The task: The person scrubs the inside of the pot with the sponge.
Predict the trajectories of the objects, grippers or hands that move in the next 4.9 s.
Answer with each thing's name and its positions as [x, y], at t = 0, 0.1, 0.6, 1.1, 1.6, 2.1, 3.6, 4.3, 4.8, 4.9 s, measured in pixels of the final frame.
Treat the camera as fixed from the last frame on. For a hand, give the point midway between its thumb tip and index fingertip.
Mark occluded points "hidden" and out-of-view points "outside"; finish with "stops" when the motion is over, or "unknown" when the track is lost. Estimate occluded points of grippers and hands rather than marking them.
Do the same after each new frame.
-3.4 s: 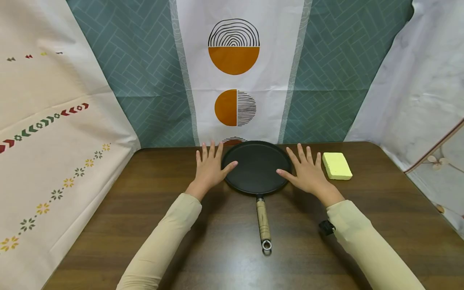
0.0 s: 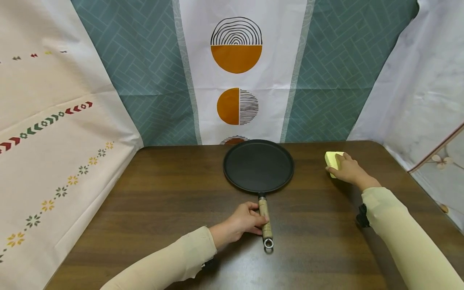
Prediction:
yellow sponge: [336, 164] [335, 164] [331, 161] [317, 156] [302, 152] [285, 150] [273, 165] [269, 170] [265, 172] [263, 172]
right hand: [331, 161] [332, 161] [329, 158] [316, 153] [301, 150] [283, 148] [270, 166] [267, 174] [262, 176] [261, 178]

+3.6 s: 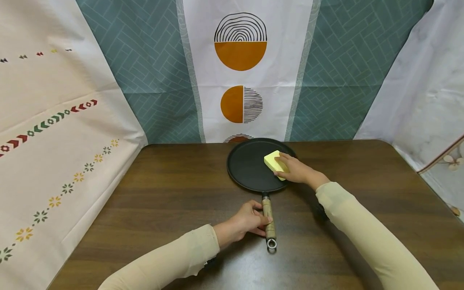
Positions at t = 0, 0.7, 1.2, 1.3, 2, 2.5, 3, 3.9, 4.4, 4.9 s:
yellow sponge: [277, 164] [273, 169] [269, 171] [267, 172] [257, 174] [249, 174] [244, 172] [240, 166] [240, 161] [242, 155]
right hand: [274, 165] [270, 173] [266, 176] [264, 177] [255, 179] [246, 180] [241, 176] [237, 169] [237, 163] [240, 156]

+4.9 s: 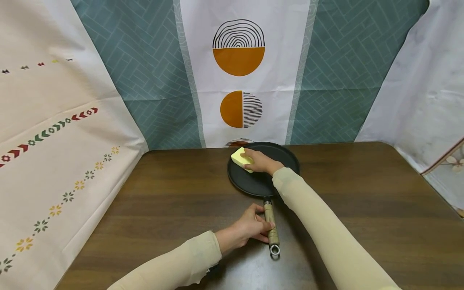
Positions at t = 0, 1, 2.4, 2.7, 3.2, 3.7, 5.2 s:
yellow sponge: [243, 160] [258, 153] [276, 157] [279, 158] [279, 161] [278, 165] [251, 162]
right hand: [240, 161] [256, 153] [274, 157] [275, 158] [277, 161] [274, 167] [249, 164]

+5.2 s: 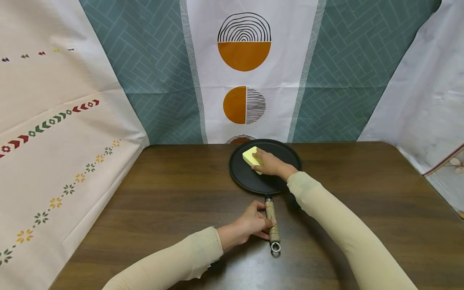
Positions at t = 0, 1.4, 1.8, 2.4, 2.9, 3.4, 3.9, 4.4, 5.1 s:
yellow sponge: [253, 159] [245, 170] [247, 173] [253, 178] [257, 179] [263, 178] [274, 172] [278, 166] [276, 156]
right hand: [251, 161] [242, 173] [245, 178] [250, 183] [255, 185] [261, 183] [272, 176] [277, 166] [275, 156]

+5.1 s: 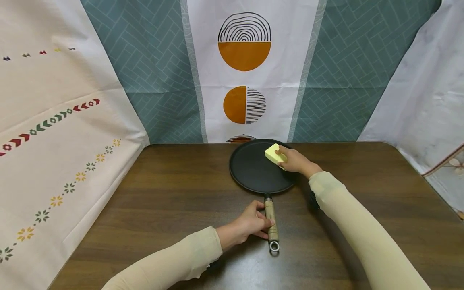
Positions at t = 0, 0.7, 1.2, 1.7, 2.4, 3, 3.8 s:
yellow sponge: [276, 155] [265, 154] [258, 160] [258, 167] [265, 159] [299, 150] [330, 157]
right hand: [275, 156] [263, 156] [257, 163] [256, 169] [263, 160] [297, 150] [328, 155]

